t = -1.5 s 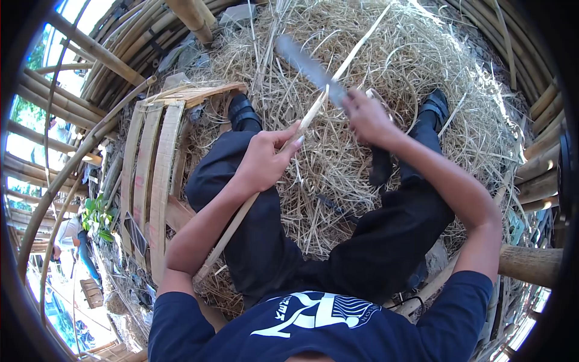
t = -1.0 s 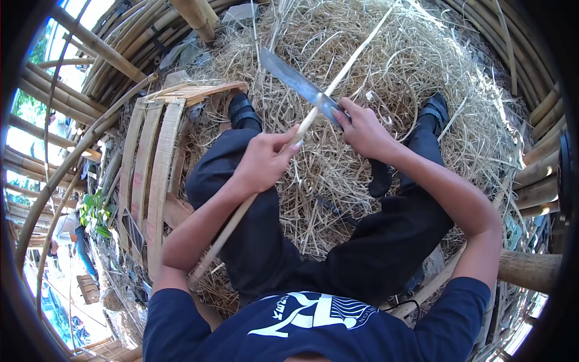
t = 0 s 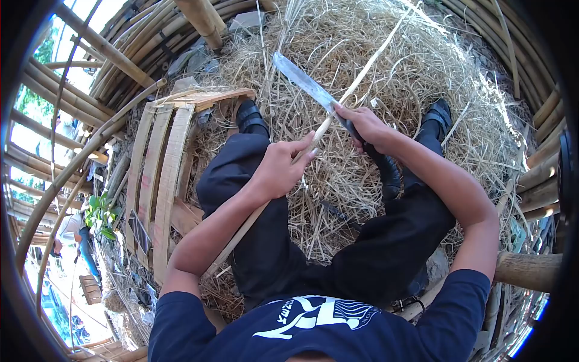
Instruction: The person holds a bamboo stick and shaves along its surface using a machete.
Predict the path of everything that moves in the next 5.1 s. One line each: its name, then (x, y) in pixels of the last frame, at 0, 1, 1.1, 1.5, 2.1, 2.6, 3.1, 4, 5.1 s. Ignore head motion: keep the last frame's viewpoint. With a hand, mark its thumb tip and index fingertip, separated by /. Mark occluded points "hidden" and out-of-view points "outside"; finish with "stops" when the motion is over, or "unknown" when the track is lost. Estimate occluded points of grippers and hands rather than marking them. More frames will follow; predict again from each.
machete with black handle: (330, 105) (360, 84) (367, 99) (361, 108) (362, 103) (355, 105) (358, 99) (359, 102) (342, 120)
long thin bamboo stick: (318, 134) (312, 139) (308, 148) (308, 149) (321, 145) (324, 151) (320, 157) (308, 137) (317, 135)
left hand: (313, 153)/(313, 131) (314, 151)/(311, 128) (311, 166)/(308, 154) (287, 211)/(277, 198) (274, 198)/(287, 203) (267, 251)/(274, 235) (253, 272)/(260, 263) (240, 227)/(244, 231) (244, 235)/(248, 240)
right hand: (337, 104)/(343, 129) (363, 95)/(368, 116) (364, 116)/(374, 122) (361, 128)/(366, 109) (366, 111)/(366, 105) (361, 108)/(366, 119) (364, 103)/(369, 118) (367, 103)/(370, 119) (361, 128)/(363, 143)

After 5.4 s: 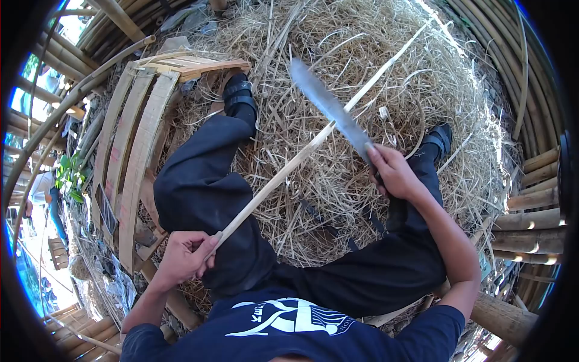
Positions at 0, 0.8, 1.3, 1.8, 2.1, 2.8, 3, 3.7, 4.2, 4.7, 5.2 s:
machete with black handle: (350, 131) (340, 146) (345, 132) (347, 139) (367, 124) (338, 147) (366, 119) (327, 153) (356, 126) (324, 164) (320, 166)
long thin bamboo stick: (317, 141) (309, 146) (310, 145) (314, 147) (315, 148) (312, 150) (309, 148) (301, 149) (310, 149) (303, 153) (299, 164)
left hand: (216, 239)/(217, 255) (217, 235)/(205, 249) (214, 231)/(207, 244) (218, 231)/(214, 242) (218, 230)/(214, 241) (219, 229)/(215, 240) (215, 229)/(213, 239) (212, 225)/(210, 238) (216, 228)/(213, 240) stops
right hand: (369, 149)/(369, 164) (362, 158)/(359, 171) (361, 147)/(364, 157) (359, 152)/(364, 157) (372, 144)/(371, 161) (355, 160)/(357, 170) (372, 143)/(367, 158) (341, 164)/(343, 183) (359, 150)/(358, 166) (341, 170)/(341, 191) (334, 178)/(339, 190)

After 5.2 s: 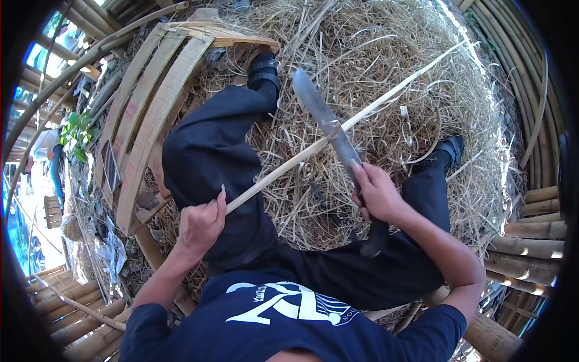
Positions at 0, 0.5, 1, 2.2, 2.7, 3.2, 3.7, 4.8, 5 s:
machete with black handle: (343, 148) (364, 126) (374, 109) (355, 141) (406, 116) (395, 121) (342, 172) (429, 136) (399, 126)
long thin bamboo stick: (323, 142) (334, 132) (342, 156) (320, 164) (322, 163) (321, 163) (317, 170) (333, 162) (340, 159)
left hand: (227, 194)/(222, 209) (234, 195)/(225, 211) (243, 242)/(244, 253) (237, 234)/(234, 250) (240, 234)/(231, 249) (239, 232)/(230, 247) (241, 234)/(232, 248) (249, 230)/(245, 247) (268, 219)/(264, 233)
right hand: (355, 161)/(357, 175) (373, 146)/(369, 160) (387, 180)/(395, 170) (358, 194)/(363, 192) (385, 184)/(382, 186) (389, 178)/(381, 191) (357, 190)/(364, 200) (416, 172)/(396, 187) (395, 174)/(385, 190)

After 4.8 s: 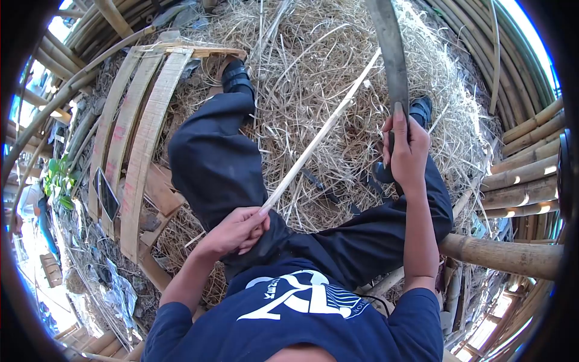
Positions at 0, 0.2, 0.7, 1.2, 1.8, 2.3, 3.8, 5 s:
machete with black handle: (397, 83) (372, 85) (348, 112) (331, 118) (334, 119) (340, 105) (333, 83) (334, 107)
long thin bamboo stick: (326, 129) (330, 127) (315, 113) (317, 103) (331, 97) (328, 100) (329, 99) (330, 106)
left hand: (266, 210)/(266, 229) (280, 197)/(279, 213) (281, 149)/(275, 158) (280, 136)/(271, 138) (297, 116)/(278, 106) (297, 119)/(279, 106) (297, 120)/(280, 107) (293, 122)/(283, 110)
right hand: (396, 112)/(384, 132) (380, 121)/(376, 140) (352, 143)/(358, 152) (338, 143)/(344, 147) (342, 142)/(349, 145) (346, 134)/(351, 136) (341, 118)/(348, 123) (348, 137)/(352, 140)

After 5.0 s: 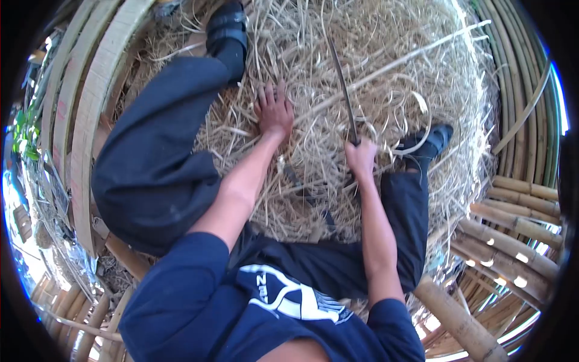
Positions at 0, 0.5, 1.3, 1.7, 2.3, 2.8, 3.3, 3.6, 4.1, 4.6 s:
machete with black handle: (346, 98) (434, 87) (345, 97) (424, 74) (357, 76) (343, 111) (354, 92) (421, 90) (390, 73) (350, 104)
long thin bamboo stick: (341, 94) (341, 95) (351, 91) (347, 95) (346, 97) (350, 99) (356, 94) stops
left hand: (288, 100)/(280, 81) (288, 99)/(280, 81) (303, 106)/(283, 84) (301, 108)/(282, 85) (297, 105)/(283, 84) (295, 114)/(283, 92) (305, 111)/(287, 88) unknown
right hand: (349, 141)/(353, 145) (369, 127)/(372, 132) (351, 142)/(353, 145) (374, 110)/(379, 119) (360, 127)/(364, 132) (347, 152)/(349, 155) (355, 137)/(358, 143) (373, 132)/(376, 136) (377, 122)/(380, 128) (350, 156)/(355, 159)

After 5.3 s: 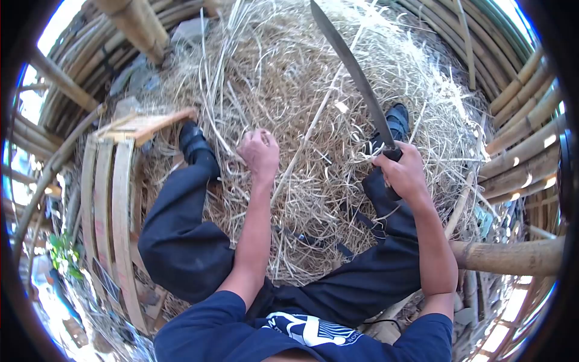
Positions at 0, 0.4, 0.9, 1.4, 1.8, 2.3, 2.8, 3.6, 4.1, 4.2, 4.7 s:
machete with black handle: (367, 94) (439, 81) (433, 76) (412, 66) (414, 61) (391, 72) (324, 78) (297, 85) (304, 103) (306, 107) (300, 107)
long thin bamboo stick: (314, 123) (324, 103) (323, 104) (316, 99) (301, 83) (296, 68) (302, 48) (288, 38) (298, 53) (301, 59) (286, 65)
left hand: (268, 138)/(263, 131) (322, 121)/(312, 121) (319, 116)/(312, 117) (325, 93)/(316, 97) (312, 64)/(304, 70) (307, 36)/(299, 32) (310, 15)/(298, 10) (300, 7)/outside (312, 20)/(300, 16) (313, 23)/(299, 28) outside
right hand: (378, 157)/(382, 161) (413, 123)/(416, 134) (410, 117)/(410, 133) (390, 115)/(389, 130) (388, 112)/(389, 129) (368, 119)/(370, 138) (309, 113)/(321, 130) (290, 114)/(301, 128) (293, 127)/(305, 134) (296, 134)/(308, 139) (295, 141)/(307, 147)

